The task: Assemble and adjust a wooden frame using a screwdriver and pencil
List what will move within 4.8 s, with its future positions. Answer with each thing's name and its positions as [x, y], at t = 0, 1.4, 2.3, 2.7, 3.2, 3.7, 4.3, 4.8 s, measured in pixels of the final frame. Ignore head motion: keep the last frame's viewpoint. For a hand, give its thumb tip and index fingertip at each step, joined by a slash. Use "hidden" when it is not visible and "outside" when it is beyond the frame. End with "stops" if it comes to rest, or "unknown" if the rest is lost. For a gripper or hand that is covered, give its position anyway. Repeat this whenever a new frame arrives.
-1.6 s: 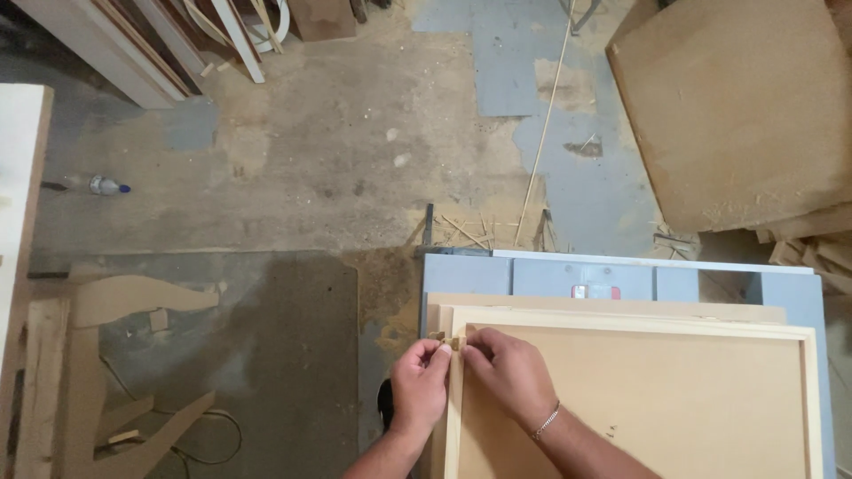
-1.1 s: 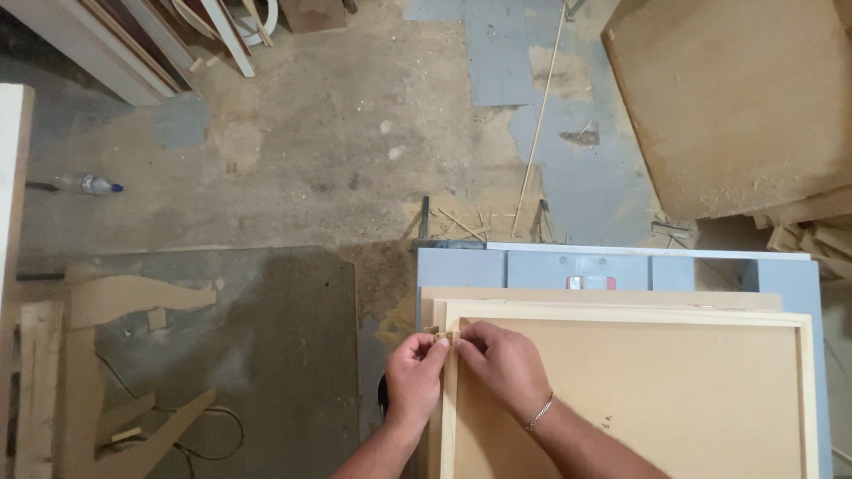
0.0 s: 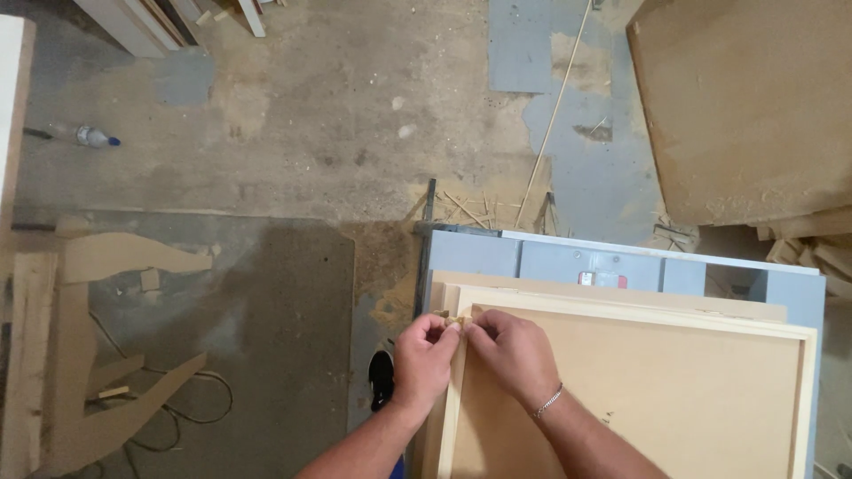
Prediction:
yellow-handled awl: hidden outside outside [570, 430] [514, 405] [506, 388] [458, 357] [491, 359]
small brass hinge: [451, 321] [450, 318] [452, 331] [451, 316] [449, 316] [448, 312] [444, 313] [444, 305]
left hand: [457, 326]/[454, 339] [461, 327]/[445, 330] [454, 334]/[440, 356] [452, 330]/[452, 328] [449, 335]/[451, 334] [448, 330]/[449, 333] [447, 328]/[447, 331] [445, 318]/[444, 323]
right hand: [472, 327]/[476, 338] [466, 317]/[473, 334] outside [573, 424]/[578, 403] [525, 386]/[524, 375] [524, 369]/[523, 365] [478, 330]/[490, 328] [506, 349]/[520, 343]

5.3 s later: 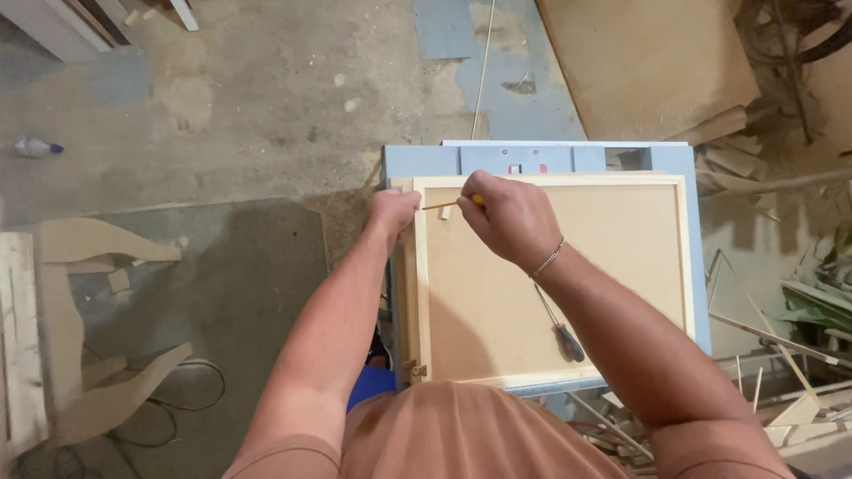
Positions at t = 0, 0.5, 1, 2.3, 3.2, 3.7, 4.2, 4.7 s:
yellow-handled awl: [455, 204] [449, 208] [430, 209] [510, 260] [507, 311] stops
right hand: [467, 203]/[473, 196] [462, 210]/[466, 204] [447, 210]/[452, 209] [523, 280]/[533, 275] [547, 270]/[551, 269] [543, 270]/[544, 264] [539, 242]/[540, 238] [550, 263]/[560, 258]

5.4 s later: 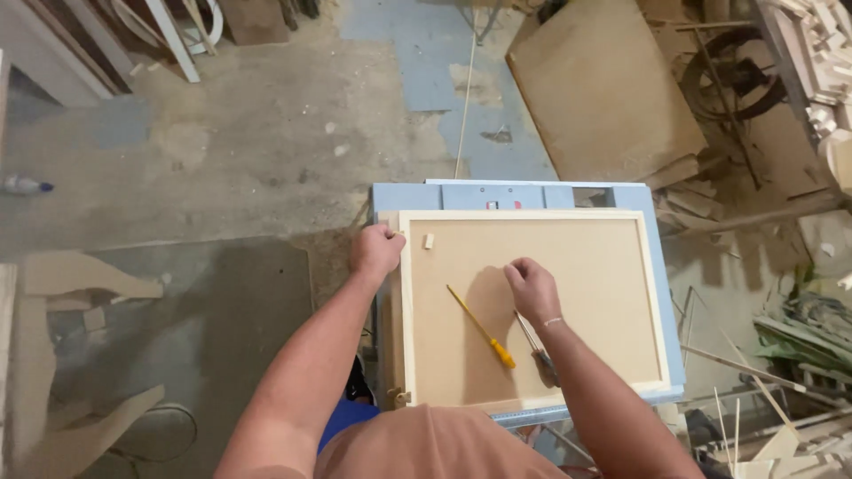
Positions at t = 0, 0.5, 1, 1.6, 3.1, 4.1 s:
black-handled screwdriver: [539, 357] hidden hidden hidden [543, 358] [418, 221]
tiny screw: [507, 266] [400, 234] [398, 235] [397, 236] hidden hidden
right hand: [505, 269]/[508, 271] [403, 233]/[406, 236] [398, 231]/[401, 235] [399, 236]/[403, 233] [541, 375]/[554, 369] [418, 226]/[422, 213]

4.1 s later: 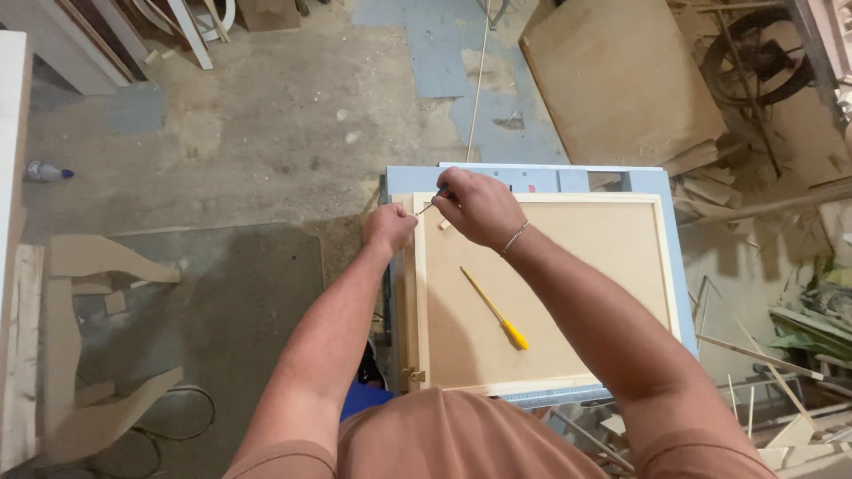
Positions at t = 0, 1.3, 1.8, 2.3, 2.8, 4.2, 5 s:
right hand: [440, 201]/[443, 188] [429, 201]/[436, 191] [427, 204]/[434, 194] [427, 191]/[438, 182] [429, 197]/[434, 183] [414, 200]/[442, 190] [416, 193]/[446, 186]

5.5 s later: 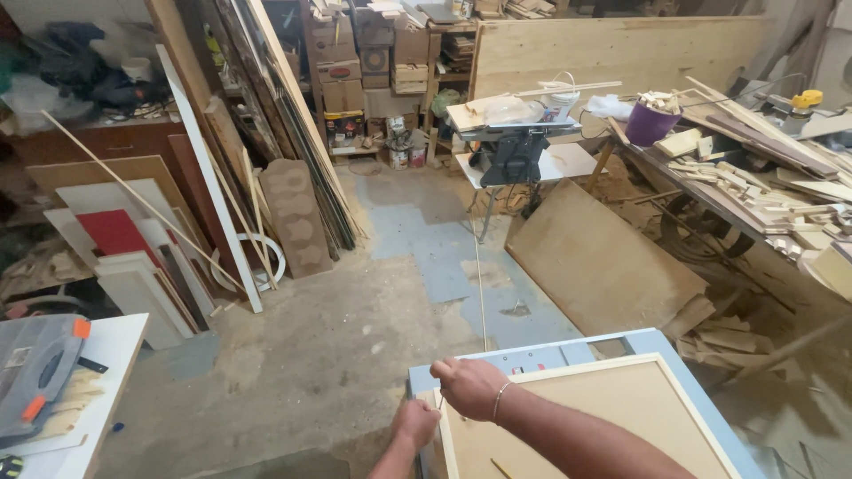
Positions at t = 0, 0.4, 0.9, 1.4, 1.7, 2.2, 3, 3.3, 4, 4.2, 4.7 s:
right hand: [449, 384]/[443, 378] [447, 385]/[448, 380] [432, 387]/[455, 379] [437, 390]/[446, 380] [431, 386]/[456, 380] [447, 384]/[448, 384] [440, 392]/[444, 377] stops

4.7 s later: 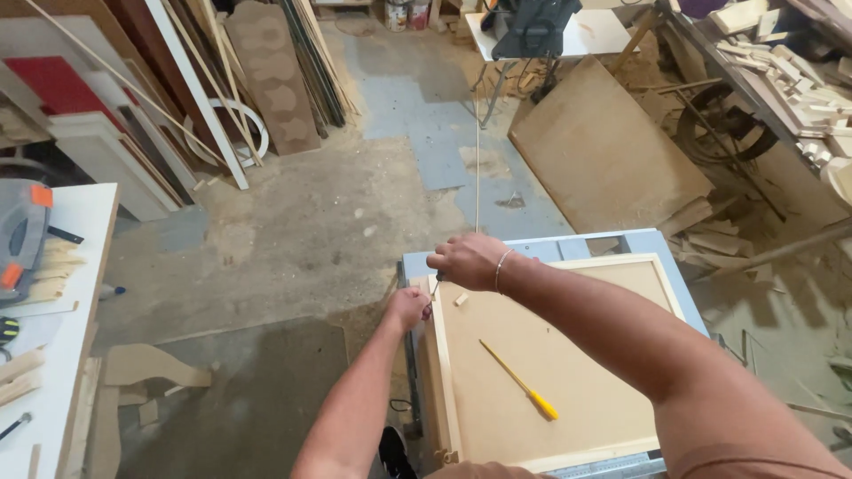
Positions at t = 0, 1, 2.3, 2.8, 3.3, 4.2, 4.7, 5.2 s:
black-handled screwdriver: [439, 275] [452, 266] [518, 347] [494, 339] [507, 328] [511, 324] [512, 319] [482, 286]
left hand: [428, 299]/[431, 303] [426, 299]/[430, 302] [496, 369]/[500, 352] [466, 339]/[472, 336] [443, 322]/[448, 318] [448, 324]/[454, 321] [454, 325]/[459, 315] [450, 319]/[426, 304]
right hand: [443, 279]/[442, 265] [447, 263]/[460, 260] [499, 354]/[506, 363] [496, 360]/[496, 335] [515, 334]/[512, 326] [523, 327]/[520, 320] [524, 328]/[524, 313] [484, 289]/[487, 277]

